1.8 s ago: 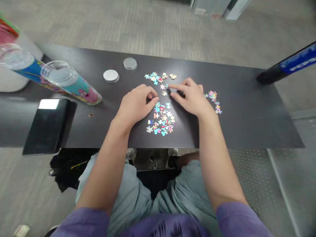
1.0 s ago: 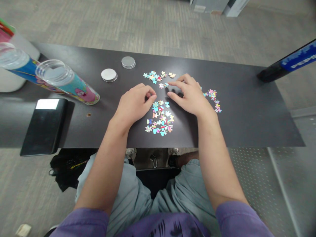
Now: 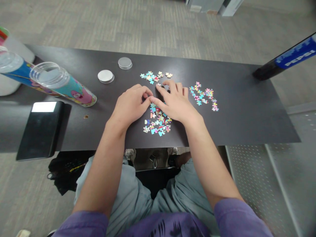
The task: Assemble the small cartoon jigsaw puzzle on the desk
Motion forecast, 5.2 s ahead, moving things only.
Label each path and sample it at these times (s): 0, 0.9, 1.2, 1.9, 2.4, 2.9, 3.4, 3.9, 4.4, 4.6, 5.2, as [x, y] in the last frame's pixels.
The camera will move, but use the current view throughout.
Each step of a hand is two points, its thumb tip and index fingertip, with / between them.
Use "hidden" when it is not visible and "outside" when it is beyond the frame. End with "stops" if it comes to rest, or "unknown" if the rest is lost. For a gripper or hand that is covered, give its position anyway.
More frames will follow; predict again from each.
pale pink puzzle piece: [159, 85] hidden hidden [167, 86] [167, 86] [167, 86] [167, 86] [168, 85] hidden hidden hidden
yellowish puzzle piece: [169, 75] [167, 76] [166, 77] [168, 78] [168, 80] [174, 79] hidden hidden hidden hidden hidden
cream patterned puzzle piece: [160, 74] [160, 74] [160, 74] [160, 74] [160, 74] [160, 74] [160, 74] [160, 74] [160, 74] [160, 74] [165, 82]
right hand: [146, 96]/[152, 87] [159, 93]/[162, 79] [160, 96]/[161, 80] [158, 96]/[160, 82] [158, 97]/[162, 80] [164, 95]/[174, 75] [167, 96]/[174, 79] [157, 103]/[162, 88] [157, 89]/[160, 73] [153, 91]/[154, 79] [162, 97]/[160, 88]

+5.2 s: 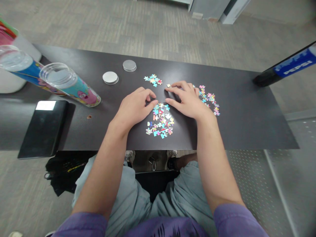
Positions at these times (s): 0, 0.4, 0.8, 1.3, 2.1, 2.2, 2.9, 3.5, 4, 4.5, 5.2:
cream and orange puzzle piece: hidden [170, 89] [164, 94] [161, 97] [161, 97] [161, 97] [160, 102] hidden hidden hidden hidden
right hand: [165, 100]/[163, 91] [167, 101]/[163, 94] [164, 106]/[159, 100] [163, 103]/[160, 92] [166, 100]/[164, 87] [168, 100]/[168, 86] [157, 107]/[155, 101] [153, 95]/[156, 85] [158, 99]/[161, 85] [154, 98]/[157, 86] [160, 104]/[159, 92]

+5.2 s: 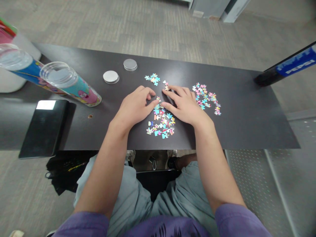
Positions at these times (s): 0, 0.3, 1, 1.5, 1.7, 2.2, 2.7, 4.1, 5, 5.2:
red and white puzzle piece: [165, 82] [165, 82] [165, 82] [165, 82] [165, 82] [165, 82] [165, 82] [165, 89] stops
left hand: [154, 102]/[154, 98] [154, 102]/[154, 98] [155, 102]/[154, 98] [155, 102]/[154, 99] [155, 102]/[154, 99] [155, 102]/[154, 99] [156, 102]/[154, 98] [159, 96]/[159, 91] [151, 91]/[155, 87] [153, 90]/[156, 87]
right hand: [160, 103]/[160, 91] [164, 108]/[162, 94] [165, 106]/[167, 90] [164, 106]/[165, 93] [164, 106]/[166, 89] [163, 105]/[165, 88] [167, 107]/[178, 93] [163, 93]/[162, 89] [160, 95]/[156, 92] [165, 97]/[159, 94]

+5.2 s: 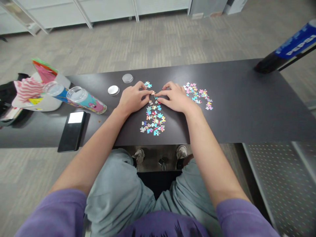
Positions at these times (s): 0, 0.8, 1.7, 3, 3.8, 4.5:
light blue puzzle piece: hidden hidden hidden [147, 88] [158, 90] hidden
left hand: [147, 96]/[151, 92] [151, 96]/[151, 95] [145, 95]/[150, 94] [143, 89]/[146, 87] [142, 90]/[148, 86] [137, 86]/[141, 85]
right hand: [158, 99]/[154, 98] [162, 96]/[162, 96] [154, 85]/[154, 85] [153, 91]/[150, 89] [158, 91]/[156, 88] [146, 94]/[147, 86]

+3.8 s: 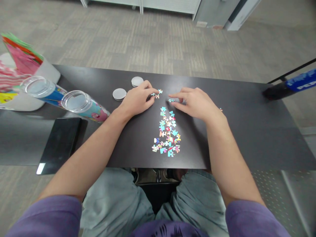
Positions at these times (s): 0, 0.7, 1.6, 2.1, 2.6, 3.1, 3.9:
cream and red puzzle piece: [157, 96] [157, 96] [158, 111] stops
turquoise and cream puzzle piece: [160, 92] [161, 92] [161, 92] [161, 93] [161, 106] stops
turquoise puzzle piece: [153, 95] [153, 95] [153, 96] [154, 96] [153, 96] [157, 97] [192, 100]
left hand: [152, 97]/[158, 93] [147, 92]/[151, 91] [147, 92]/[153, 93] [151, 95]/[150, 92] [148, 91]/[149, 93] [150, 90]/[150, 92] [152, 96]/[150, 94]
right hand: [172, 102]/[168, 98] [159, 104]/[158, 94] [159, 107]/[160, 94] [159, 107]/[160, 91] [163, 112]/[160, 109] [159, 108]/[157, 97] [181, 113]/[187, 110]

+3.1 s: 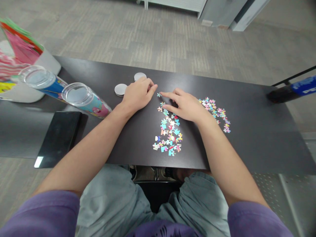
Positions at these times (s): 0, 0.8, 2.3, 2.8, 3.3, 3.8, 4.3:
pile of mostly turquoise, red and white puzzle pieces: [168, 133] [168, 133] [166, 108] [166, 107] [166, 100] [167, 97] [166, 96]
pile of mostly pink and purple puzzle pieces: [215, 112] hidden [216, 112] [204, 104] [202, 98] [201, 92] [211, 95]
turquoise puzzle piece: [159, 95] [195, 99] hidden hidden hidden hidden hidden
left hand: [152, 87]/[153, 89] [154, 93]/[152, 91] [178, 117]/[179, 103] [180, 114]/[159, 91] [180, 107]/[167, 89] [179, 100]/[168, 84] [173, 104]/[151, 87]
right hand: [161, 106]/[159, 94] [183, 112]/[189, 110] [190, 114]/[190, 97] [198, 109]/[213, 97] [194, 101]/[197, 91] [193, 92]/[193, 84] [187, 93]/[184, 86]

